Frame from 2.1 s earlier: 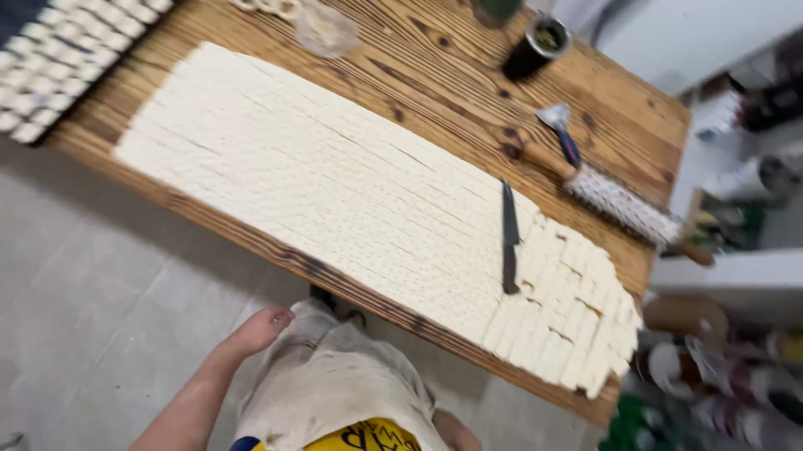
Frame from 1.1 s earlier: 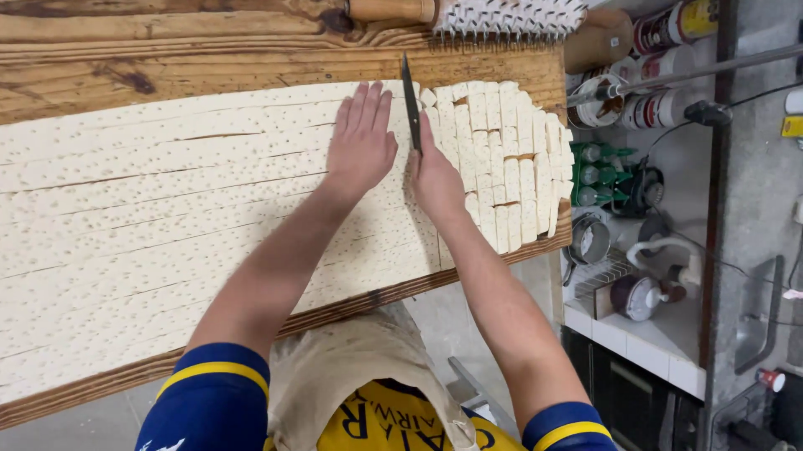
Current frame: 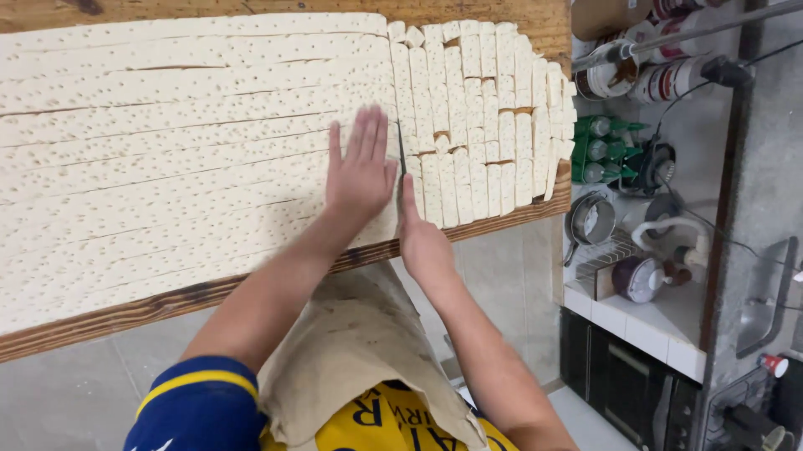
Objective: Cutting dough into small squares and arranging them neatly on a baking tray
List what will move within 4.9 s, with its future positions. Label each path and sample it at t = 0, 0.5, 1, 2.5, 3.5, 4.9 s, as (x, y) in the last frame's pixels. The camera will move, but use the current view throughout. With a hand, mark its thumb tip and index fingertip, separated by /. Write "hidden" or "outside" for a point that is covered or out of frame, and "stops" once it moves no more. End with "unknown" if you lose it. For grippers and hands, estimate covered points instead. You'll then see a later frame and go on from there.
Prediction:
black-handled kitchen knife: (404, 173) (408, 215) (386, 86) (374, 99) (380, 228) (339, 153)
left hand: (398, 168)/(390, 126) (394, 198)/(390, 158) (349, 89)/(342, 41) (338, 94)/(320, 44) (349, 142)/(339, 100) (326, 161)/(317, 118)
right hand: (405, 228)/(408, 180) (411, 259)/(414, 215) (384, 138)/(393, 89) (369, 147)/(381, 98) (378, 272)/(380, 228) (339, 218)/(338, 162)

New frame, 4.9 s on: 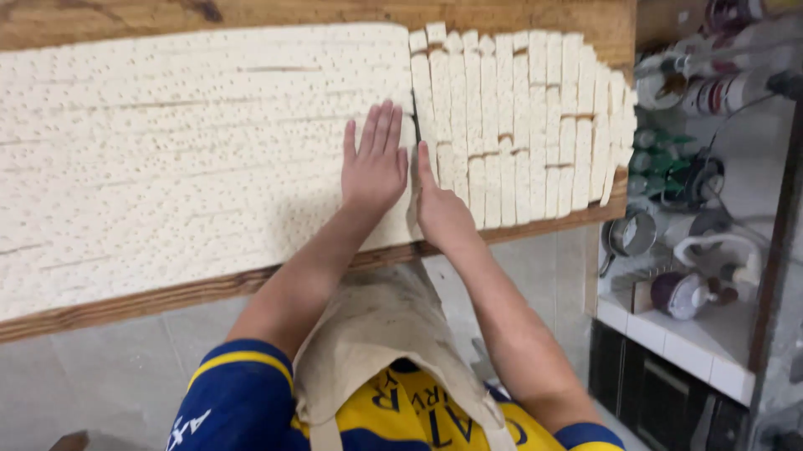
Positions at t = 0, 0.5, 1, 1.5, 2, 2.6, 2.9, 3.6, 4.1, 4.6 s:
black-handled kitchen knife: (418, 140) (442, 204) (383, 46) (387, 117) (393, 197) (344, 45) (359, 136) (382, 212) (330, 55) (347, 124)
left hand: (406, 147)/(399, 106) (401, 139)/(394, 99) (364, 63)/(357, 18) (380, 130)/(369, 85) (377, 152)/(368, 111) (342, 75)/(328, 29) (342, 80)/(325, 34) (358, 169)/(348, 128) (319, 73)/(302, 26) (339, 118)/(323, 71)
right hand: (421, 201)/(422, 148) (446, 244)/(454, 198) (378, 98)/(389, 41) (384, 179)/(393, 123) (401, 242)/(405, 198) (337, 111)/(343, 42) (361, 188)/(366, 134) (391, 256)/(392, 208) (328, 101)/(342, 49) (348, 200)/(354, 140)

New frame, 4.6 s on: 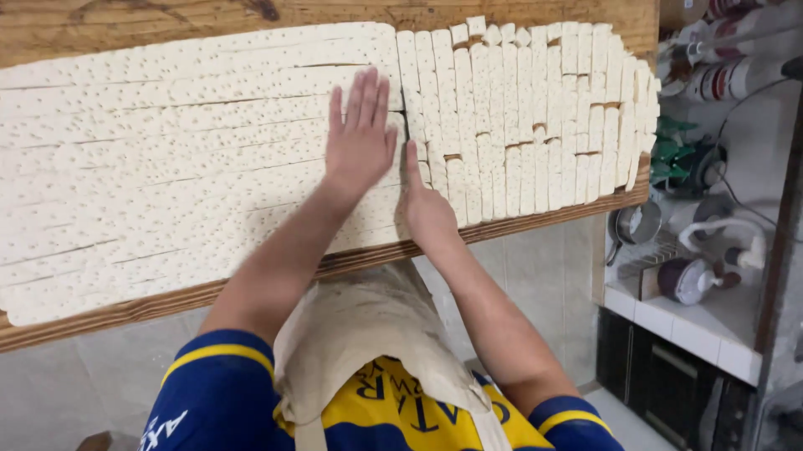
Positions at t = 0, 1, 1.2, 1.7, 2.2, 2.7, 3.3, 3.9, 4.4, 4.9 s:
black-handled kitchen knife: (408, 138) (388, 87) (371, 63) (387, 152) (402, 207) (355, 71) (366, 142) (378, 213) (408, 242) (333, 73)
left hand: (401, 133)/(385, 90) (372, 107)/(360, 64) (366, 91)/(355, 50) (378, 174)/(366, 134) (373, 178)/(357, 138) (345, 90)/(327, 47) (359, 147)/(344, 107) (364, 166)/(350, 132) (371, 143)/(382, 136) (315, 94)/(301, 51)
right hand: (407, 207)/(414, 152) (383, 135)/(398, 91) (358, 105)/(375, 64) (385, 205)/(388, 154) (410, 254)/(410, 209) (344, 109)/(364, 66) (356, 193)/(365, 144) (379, 265)/(384, 224) (398, 294)/(412, 246) (322, 118)/(329, 64)

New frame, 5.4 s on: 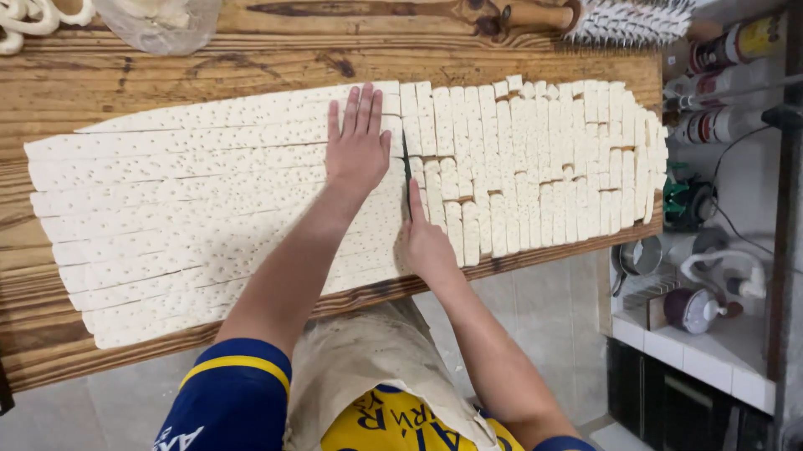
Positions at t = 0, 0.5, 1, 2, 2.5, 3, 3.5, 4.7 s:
black-handled kitchen knife: (408, 175) (420, 252) (434, 238) (396, 232) stops
left hand: (389, 132)/(376, 96) (407, 199)/(397, 163) (350, 274)/(342, 237) (216, 382)/(191, 360) unknown
right hand: (406, 221)/(411, 173) (423, 300)/(425, 260) (437, 286)/(442, 243) (348, 360)/(342, 346) unknown

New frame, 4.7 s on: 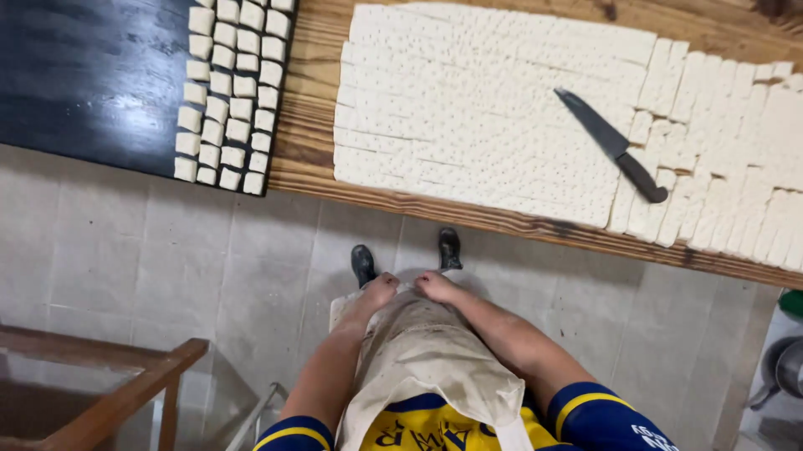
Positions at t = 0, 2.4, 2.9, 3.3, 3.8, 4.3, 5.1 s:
black-handled kitchen knife: (612, 144) (612, 144) (612, 144) (612, 144) (612, 144) (609, 121) (652, 130)

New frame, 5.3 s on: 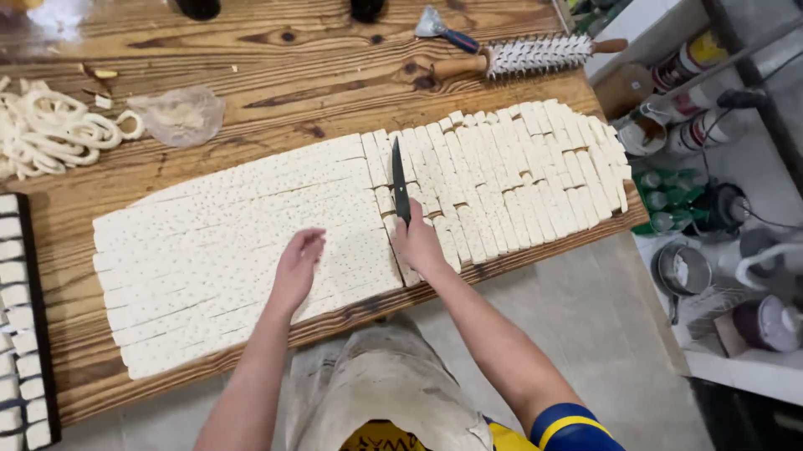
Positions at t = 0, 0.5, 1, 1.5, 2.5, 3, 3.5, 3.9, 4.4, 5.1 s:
black-handled kitchen knife: (400, 190) (334, 154) (340, 185) (374, 264) (317, 166) (330, 216) (354, 263) (369, 252) (306, 172) (313, 218)
left hand: (319, 244)/(325, 232) (335, 171)/(326, 147) (342, 189)/(333, 165) (347, 212)/(339, 188) (313, 173)/(301, 152) (331, 225)/(319, 200) (337, 185)/(326, 163) (314, 182)/(338, 167) (299, 181)/(285, 156) (311, 235)/(300, 205)
right hand: (391, 222)/(401, 203) (338, 193)/(340, 155) (342, 231)/(345, 192) (379, 300)/(380, 268) (319, 207)/(324, 166) (343, 264)/(340, 227) (361, 301)/(364, 266) (370, 291)/(379, 254) (316, 210)/(318, 175) (322, 260)/(322, 223)

